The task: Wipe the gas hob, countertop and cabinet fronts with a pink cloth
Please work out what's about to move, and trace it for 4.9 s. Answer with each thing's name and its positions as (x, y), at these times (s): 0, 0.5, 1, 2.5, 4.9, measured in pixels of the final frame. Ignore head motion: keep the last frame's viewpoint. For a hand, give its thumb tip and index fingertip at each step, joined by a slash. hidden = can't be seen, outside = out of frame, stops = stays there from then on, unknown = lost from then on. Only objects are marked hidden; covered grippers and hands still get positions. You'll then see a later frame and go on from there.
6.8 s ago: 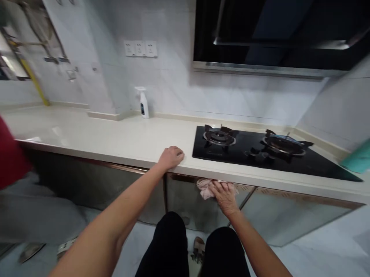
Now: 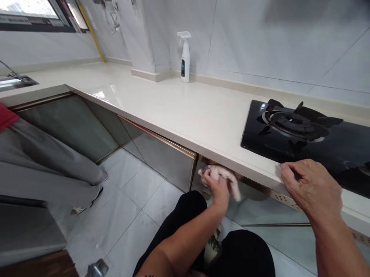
pink cloth: (221, 177) (221, 179) (221, 182) (241, 179) (343, 229)
right hand: (287, 166)/(284, 171) (287, 165)/(284, 170) (286, 165)/(284, 172) (244, 196)/(254, 184) (324, 221)/(363, 228)

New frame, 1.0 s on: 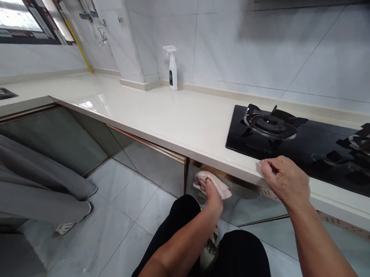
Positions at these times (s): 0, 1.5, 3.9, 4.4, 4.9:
pink cloth: (213, 184) (230, 179) (319, 215) (302, 215) (287, 215)
left hand: (205, 177)/(197, 172) (232, 187)/(234, 176) unknown
right hand: (265, 161)/(264, 168) (233, 195)/(242, 182) (303, 210)/(334, 213) unknown

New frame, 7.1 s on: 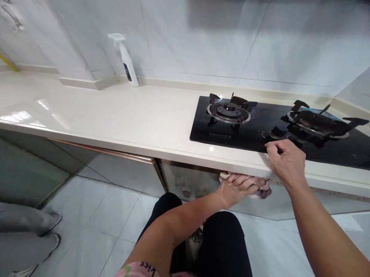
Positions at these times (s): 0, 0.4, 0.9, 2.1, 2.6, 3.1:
pink cloth: (250, 185) (181, 172) (195, 177) (185, 180) (210, 186) (237, 193)
left hand: (249, 189)/(259, 186) (180, 177)/(181, 167) (210, 182)/(194, 173) (202, 179)/(196, 175) unknown
right hand: (271, 146)/(265, 148) (269, 147)/(264, 149) (270, 147)/(265, 149) (270, 149)/(266, 150) (260, 149)/(258, 151) (269, 145)/(263, 149)

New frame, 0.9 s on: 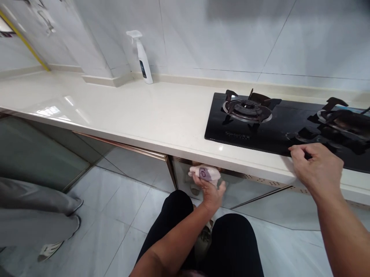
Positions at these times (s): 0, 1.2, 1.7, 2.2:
pink cloth: (206, 175) (195, 178) (221, 186) (250, 196)
left hand: (221, 182)/(205, 171) (213, 179)/(207, 173) unknown
right hand: (296, 151)/(289, 152) (295, 152)/(289, 153) (283, 151)/(280, 153) (295, 148)/(287, 152)

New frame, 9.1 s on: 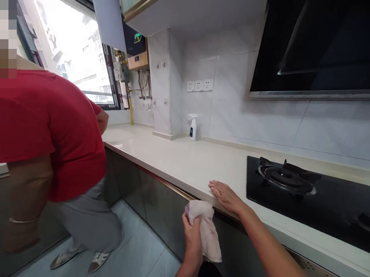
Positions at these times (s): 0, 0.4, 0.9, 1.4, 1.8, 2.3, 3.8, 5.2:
pink cloth: (205, 226) (190, 225) (164, 248) (160, 268) (152, 273) (157, 264) (189, 176) (313, 235)
left hand: (201, 214)/(192, 208) (186, 213)/(181, 205) unknown
right hand: (212, 188)/(206, 188) (208, 205)/(202, 207) (178, 242)/(178, 226) (167, 250)/(173, 250) (167, 252)/(170, 239) (174, 243)/(168, 241) (173, 183)/(174, 167) (271, 232)/(279, 210)

